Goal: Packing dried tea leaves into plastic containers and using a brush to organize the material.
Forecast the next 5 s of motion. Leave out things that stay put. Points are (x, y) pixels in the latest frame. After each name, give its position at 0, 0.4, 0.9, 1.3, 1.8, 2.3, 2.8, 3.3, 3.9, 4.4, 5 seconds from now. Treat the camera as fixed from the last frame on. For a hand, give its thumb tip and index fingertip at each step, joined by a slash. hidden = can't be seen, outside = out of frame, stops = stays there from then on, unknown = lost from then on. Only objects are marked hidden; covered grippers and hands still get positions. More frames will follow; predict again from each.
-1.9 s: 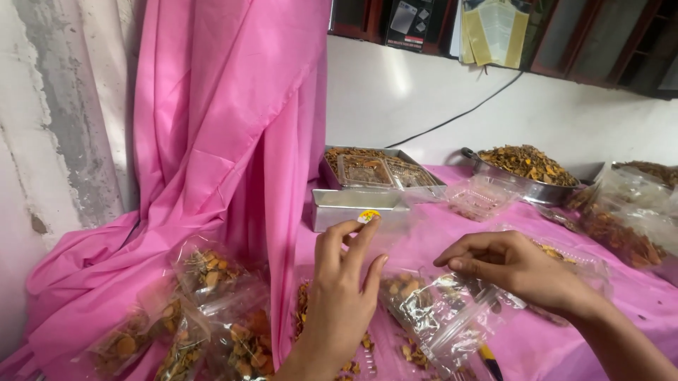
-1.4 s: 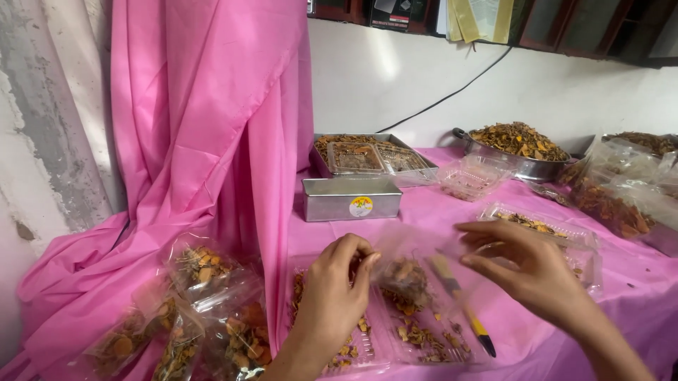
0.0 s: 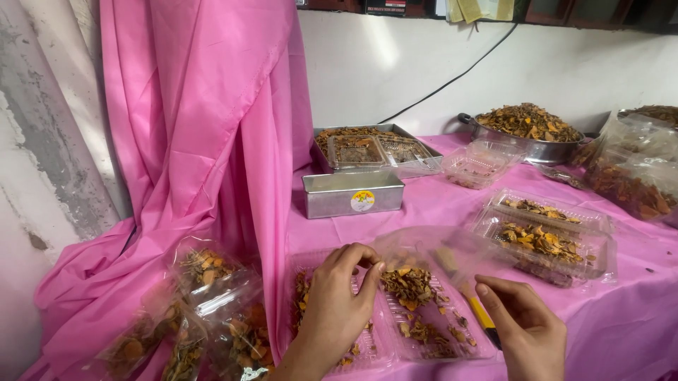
clear plastic zip bag: (429, 265) (421, 261) (424, 269) (431, 277) (440, 271) (445, 270) (448, 266) (446, 272) (443, 300) (441, 317) (353, 289)
left hand: (382, 271)/(381, 268) (376, 264)/(379, 258) (378, 270)/(370, 267) (383, 286)/(375, 281) (391, 288)/(379, 257) (377, 272)/(370, 261) (395, 275)/(389, 235) (396, 273)/(395, 250) (386, 291)/(388, 293) (373, 302)/(375, 303) (411, 339)/(414, 255)
right hand: (479, 289)/(480, 278) (489, 287)/(477, 278) (479, 291)/(455, 280) (493, 304)/(477, 309) (511, 307)/(460, 274) (508, 310)/(473, 299) (510, 315)/(477, 303) (500, 315)/(465, 300) (502, 335)/(472, 302) (505, 357)/(461, 311) (449, 265)/(416, 261)

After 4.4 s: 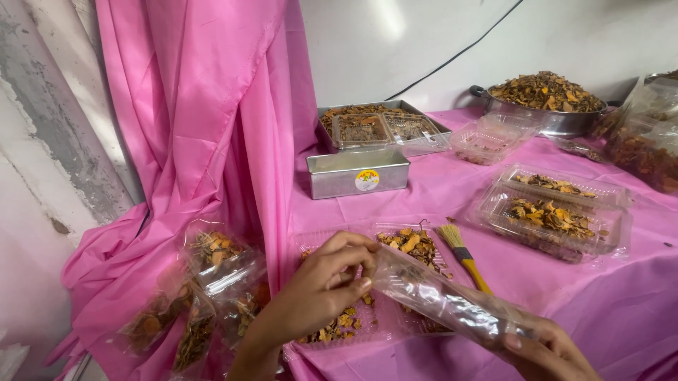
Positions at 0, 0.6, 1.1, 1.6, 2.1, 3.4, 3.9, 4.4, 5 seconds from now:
clear plastic zip bag: (440, 298) (351, 271) (317, 260) (316, 265) (316, 264) (322, 265) stops
bunch of dried tea leaves: (415, 259) (412, 266) (410, 270) (406, 272) (402, 254) (406, 281) (423, 284) (422, 292) (428, 290)
left hand: (371, 284)/(373, 285) (410, 320)/(412, 237) (380, 297)/(372, 232) (378, 293)/(371, 234) (386, 284)/(370, 222) (387, 282)/(367, 223) (386, 284)/(368, 223) (390, 278)/(369, 214) (397, 281)/(373, 215)
right hand: (505, 337)/(462, 292) (448, 246)/(415, 242) (414, 282)/(394, 234) (412, 275)/(397, 256) (386, 243)/(388, 222) (398, 286)/(383, 257) (409, 263)/(403, 247) (386, 253)/(366, 237) (417, 239)/(410, 241)

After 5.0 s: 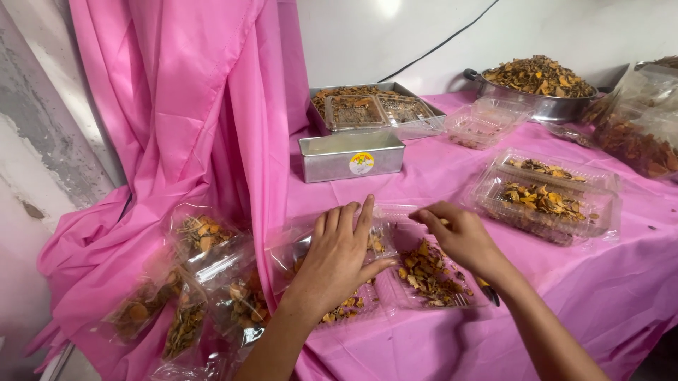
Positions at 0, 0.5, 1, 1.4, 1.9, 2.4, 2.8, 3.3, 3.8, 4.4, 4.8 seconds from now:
bunch of dried tea leaves: (426, 271) (424, 281) (427, 281) (425, 296) (434, 299) (432, 246) (381, 225) (381, 225) (381, 231) (370, 226) (371, 227)
left hand: (396, 262)/(372, 197) (391, 263)/(370, 202) (389, 263)/(367, 203) (386, 262)/(366, 204) (387, 262)/(366, 205) (389, 262)/(370, 202) (387, 258)/(373, 193) (395, 251)/(372, 187) (397, 251)/(374, 184) (392, 240)/(363, 179) (384, 247)/(364, 182)
right hand: (415, 221)/(408, 223) (407, 293)/(400, 262) (415, 286)/(413, 271) (415, 297)/(425, 303) (421, 291)/(435, 304) (414, 223)/(419, 247) (385, 192)/(379, 199) (389, 194)/(383, 189) (382, 161)/(354, 176) (393, 199)/(382, 200) (388, 235)/(388, 225)

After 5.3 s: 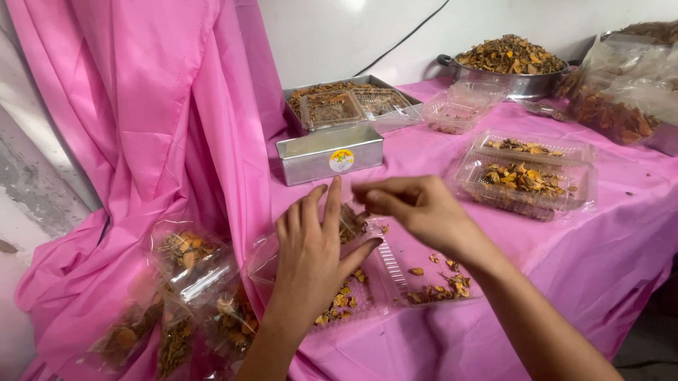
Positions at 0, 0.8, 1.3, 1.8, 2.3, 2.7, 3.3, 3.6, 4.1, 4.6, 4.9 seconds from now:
clear plastic zip bag: (307, 252) (303, 262) (302, 260) (304, 262) (311, 260) (312, 257) (315, 263) (316, 266) (316, 265) (319, 267) (325, 261)
bunch of dried tea leaves: (349, 226) (348, 253) (349, 253) (351, 254) (357, 251) (357, 249) (362, 262) (361, 264) (361, 265) (364, 266) (366, 262)
left hand: (381, 243)/(338, 178) (374, 267)/(346, 213) (374, 266)/(348, 213) (374, 266)/(348, 213) (385, 265)/(355, 200) (388, 262)/(355, 192) (388, 278)/(365, 216) (388, 280)/(366, 216) (388, 280)/(365, 218) (386, 281)/(368, 220) (396, 279)/(374, 209)
right hand: (370, 201)/(354, 185) (394, 258)/(384, 251) (446, 288)/(440, 282) (425, 295)/(424, 286) (403, 233)/(402, 224) (381, 221)/(373, 206) (424, 290)/(403, 269) (423, 296)/(407, 285) (422, 291)/(411, 279) (426, 278)/(418, 271) (391, 243)/(383, 236)

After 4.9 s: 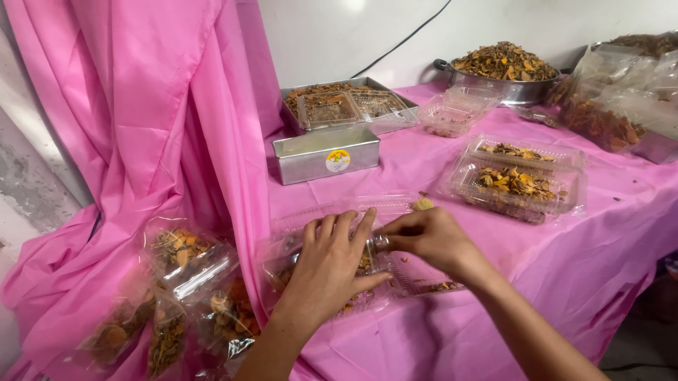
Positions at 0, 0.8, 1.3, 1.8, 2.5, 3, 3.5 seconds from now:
clear plastic zip bag: (320, 259) (340, 285) (387, 290) (400, 293) (393, 297) (392, 312) (412, 333)
bunch of dried tea leaves: (361, 260) (346, 311) (383, 312) (396, 318) (385, 319) (388, 336) (410, 365)
left hand: (390, 277)/(370, 209) (294, 239)/(342, 191) (385, 255)/(385, 255) (392, 262)/(390, 254) (371, 260)/(383, 257) (398, 275)/(394, 262) (404, 273)/(425, 276)
right hand: (386, 243)/(378, 235) (408, 232)/(389, 201) (402, 262)/(401, 259) (413, 262)/(412, 263) (446, 268)/(425, 269) (431, 282)/(421, 288) (459, 281)/(449, 308)

